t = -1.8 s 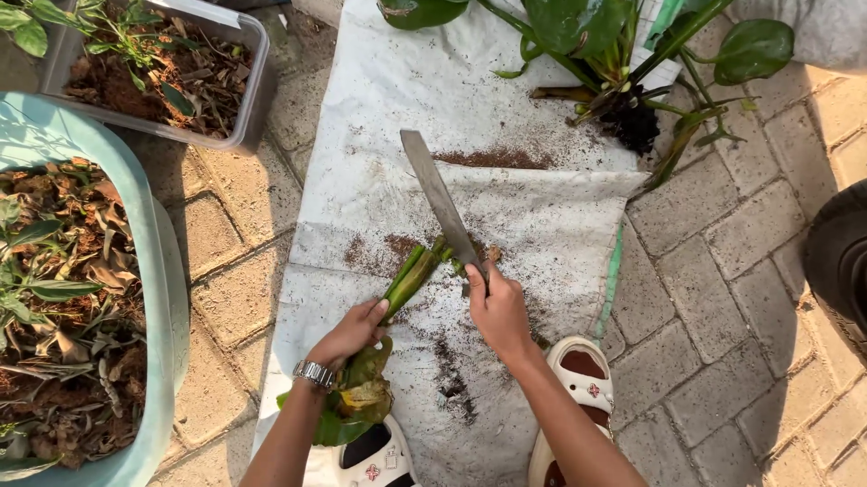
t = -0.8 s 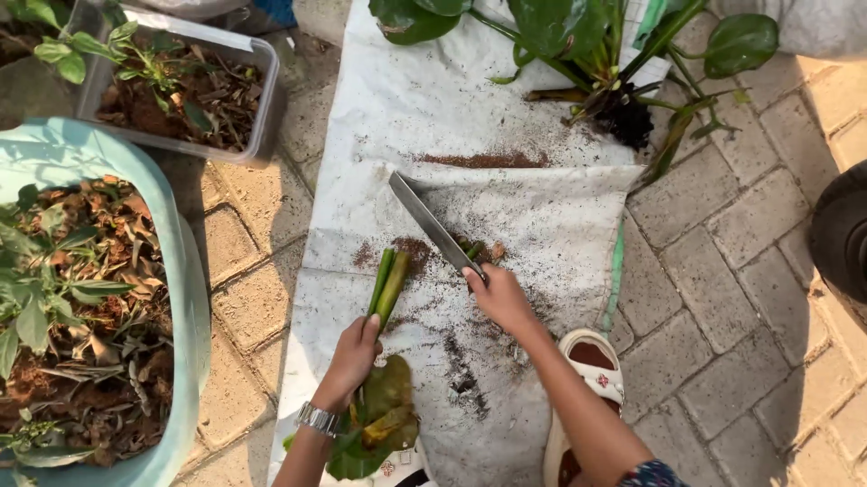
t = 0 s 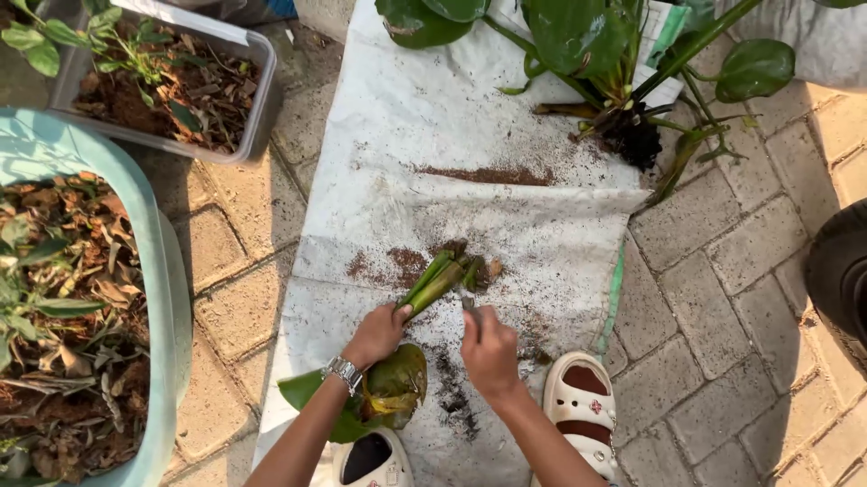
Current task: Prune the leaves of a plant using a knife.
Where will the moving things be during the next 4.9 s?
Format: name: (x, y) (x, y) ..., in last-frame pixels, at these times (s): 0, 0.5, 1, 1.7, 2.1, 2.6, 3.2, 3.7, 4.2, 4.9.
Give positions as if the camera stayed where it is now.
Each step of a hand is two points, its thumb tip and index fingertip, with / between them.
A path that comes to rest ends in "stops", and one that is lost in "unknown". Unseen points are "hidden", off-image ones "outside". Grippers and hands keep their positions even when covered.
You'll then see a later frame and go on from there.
long steel knife: (469, 306) (443, 227) (432, 250) (432, 250) (439, 230) (434, 249) (425, 248) (446, 256) (468, 257) (429, 259)
bunch of leaves with thick stalks: (386, 345) (391, 340) (392, 342) (381, 350) (381, 349) (381, 355) (377, 357) (355, 362) (371, 337) (369, 331)
left hand: (410, 306)/(399, 323) (411, 304)/(399, 319) (417, 310)/(405, 316) (404, 305)/(406, 322) (406, 308)/(402, 317) (408, 314)/(398, 314) (406, 327)/(398, 324) (376, 308)/(363, 318) (414, 296)/(400, 299) (408, 308)/(407, 294)
right hand: (474, 310)/(472, 317) (466, 298)/(469, 305) (463, 302)/(475, 299) (464, 305)/(468, 309) (466, 296)/(467, 308) (458, 300)/(462, 309) (459, 297)/(466, 299) (471, 315)/(469, 327) (490, 319)/(494, 336) (460, 324)/(466, 330)

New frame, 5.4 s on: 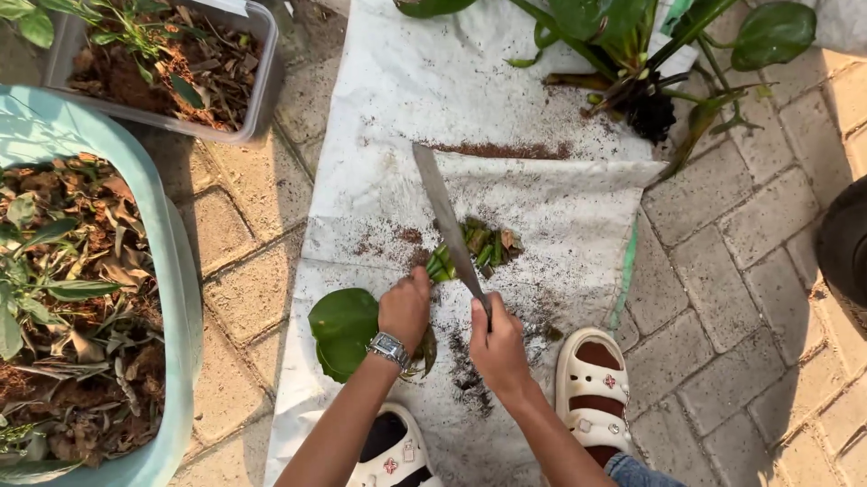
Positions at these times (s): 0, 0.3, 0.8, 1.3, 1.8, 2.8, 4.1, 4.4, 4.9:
long steel knife: (451, 230) (439, 251) (427, 232) (429, 235) (427, 225) (457, 232) (427, 241) (421, 226) (388, 270)
bunch of leaves with thick stalks: (374, 322) (373, 325) (373, 322) (409, 345) (410, 329) (397, 323) (382, 318) (384, 322) (366, 339)
left hand: (413, 289)/(411, 280) (417, 290)/(414, 279) (420, 286)/(416, 279) (422, 280)/(420, 289) (413, 274)/(423, 292) (423, 288)/(425, 266) (403, 298)/(399, 291) (403, 299)/(399, 295) (278, 354)/(274, 347)
right hand: (473, 307)/(472, 314) (467, 304)/(473, 312) (459, 290)/(466, 289) (455, 287)/(463, 300) (456, 286)/(459, 292) (476, 292)/(473, 307) (455, 293)/(462, 309) (450, 284)/(456, 295) (421, 328)/(427, 339)

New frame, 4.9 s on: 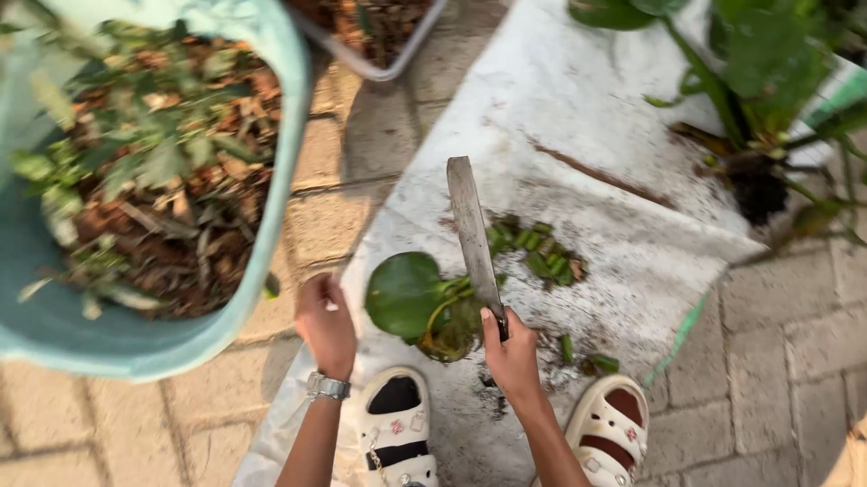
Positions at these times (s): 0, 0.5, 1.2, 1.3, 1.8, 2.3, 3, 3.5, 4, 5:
long steel knife: (475, 248) (494, 248) (635, 331) (635, 318) (607, 255) (507, 241) (503, 229) (500, 233) (537, 223) (504, 237)
bunch of leaves with thick stalks: (431, 303) (431, 303) (445, 302) (444, 302) (458, 301) (465, 289) (462, 284) (465, 280) stops
short green stalk piece: (271, 285) (290, 269) hidden hidden hidden hidden hidden hidden hidden hidden
short green stalk piece: (600, 364) (600, 364) (594, 368) (593, 368) (573, 294) hidden hidden hidden hidden hidden
left hand: (348, 280)/(344, 272) (296, 282)/(281, 295) (465, 306)/(446, 266) (460, 304)/(449, 270) (476, 295)/(474, 277) (488, 275)/(480, 276) (487, 275)/(485, 274) (489, 273)/(488, 270) (488, 271)/(488, 266) (506, 312)/(458, 249)
right hand: (486, 314)/(483, 326) (486, 318)/(483, 333) (567, 357)/(628, 382) (567, 352)/(619, 368) (569, 309)/(571, 319) (523, 298)/(524, 302) (520, 292)/(527, 295) (518, 289)/(524, 293) (546, 287)/(545, 297) (514, 294)/(520, 305)

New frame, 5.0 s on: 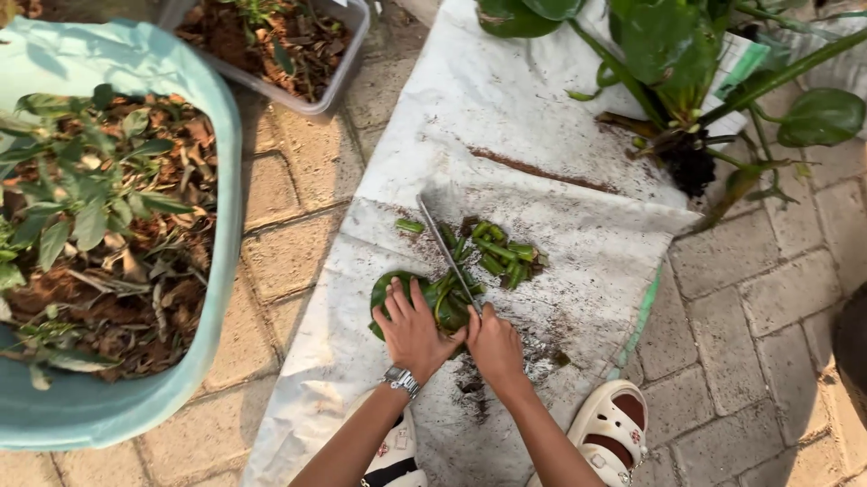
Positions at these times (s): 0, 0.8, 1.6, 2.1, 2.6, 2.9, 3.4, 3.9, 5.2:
long steel knife: (451, 257) (450, 256) (452, 259) (450, 260) (433, 260) (452, 253) (432, 259) (444, 256) (434, 276)
bunch of leaves with thick stalks: (423, 303) (430, 297) (444, 301) (434, 296) (436, 297) (435, 304) (434, 302) (434, 301) (435, 294)
left hand: (466, 329)/(407, 278) (418, 319)/(401, 282) (432, 321)/(429, 280) (421, 304)/(424, 289) (420, 307)/(416, 290) (415, 313)/(411, 297) (431, 321)/(413, 292) (424, 312)/(411, 305) (425, 315)/(423, 296)
right hand: (470, 310)/(479, 320) (472, 309)/(481, 324) (473, 310)/(479, 323) (472, 316)/(479, 332) (461, 311)/(465, 316) (469, 311)/(468, 325) stops

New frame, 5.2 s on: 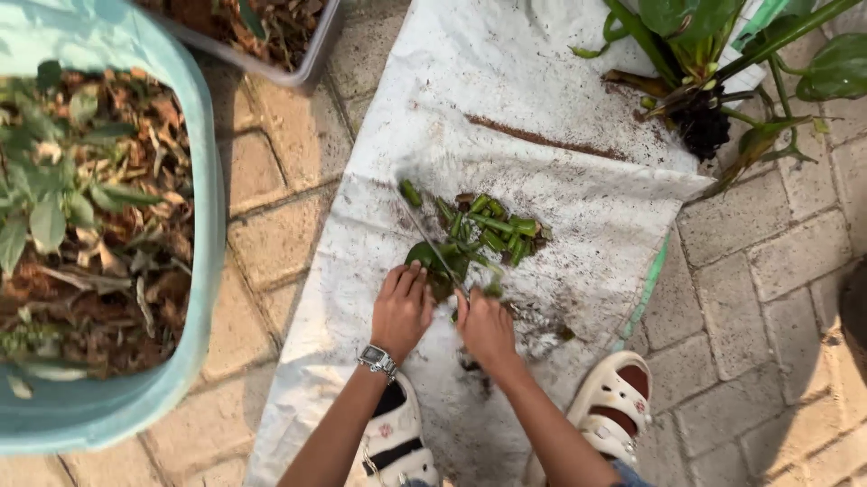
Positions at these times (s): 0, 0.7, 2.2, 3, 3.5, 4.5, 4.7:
long steel knife: (433, 246) (434, 240) (495, 270) (434, 280) (562, 255) (766, 163) (765, 173)
bunch of leaves with thick stalks: (433, 265) (425, 266) (541, 220) stops
left hand: (423, 287)/(421, 268) (403, 286)/(406, 276) (402, 283)/(400, 278) (374, 253)/(359, 213) (398, 235)/(401, 186) (647, 116)/(659, 105) (665, 117)/(692, 101)
right hand: (461, 292)/(468, 303) (458, 295)/(465, 309) (479, 292)/(491, 305) (478, 317)/(488, 328) (619, 296)/(637, 302) (732, 225)/(709, 249) (741, 211)/(724, 232)

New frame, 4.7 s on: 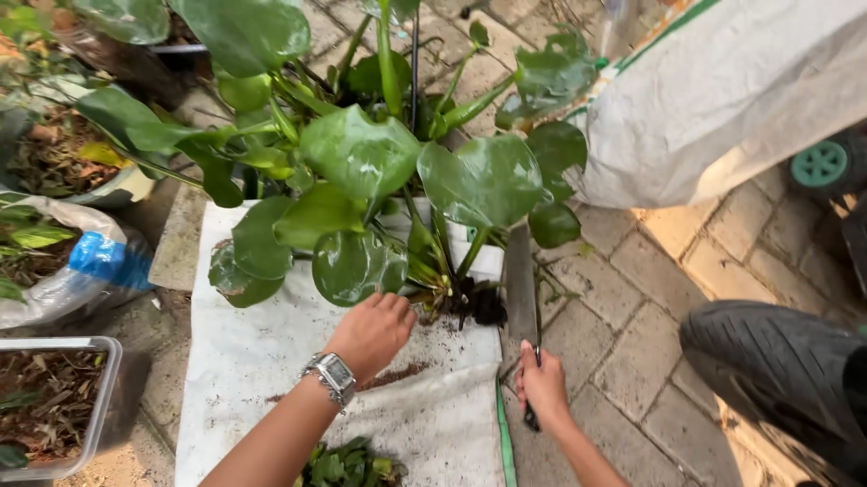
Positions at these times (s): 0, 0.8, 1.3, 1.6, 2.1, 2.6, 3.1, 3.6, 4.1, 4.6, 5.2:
long steel knife: (522, 304) (487, 316) (487, 300) (491, 254) (459, 300) (452, 313) (454, 311) (473, 307) (474, 281) (472, 287) (486, 291)
yellowing leaf with long stalk: hidden (451, 160) (287, 268) (278, 307) (303, 348) (368, 274) (363, 275) (355, 290) (341, 310) (274, 368) (341, 340)
left hand: (391, 333)/(407, 309) (445, 276)/(482, 239) (362, 274)/(354, 269) (345, 291)/(341, 293) (334, 335)/(319, 336) (415, 255)/(403, 230) (409, 252)/(388, 223) (373, 276)/(375, 267) (360, 302)/(367, 281) (303, 351)/(304, 315) (358, 326)/(377, 292)
right hand: (525, 343)/(524, 367) (509, 345)/(519, 352) (500, 345)/(504, 362) (480, 328)/(473, 351) (469, 347)/(470, 371) (468, 364)/(476, 387) (467, 362)/(473, 384) (484, 344)/(491, 369) (500, 320)/(506, 340) (501, 314)/(523, 329) (517, 324)/(542, 338)

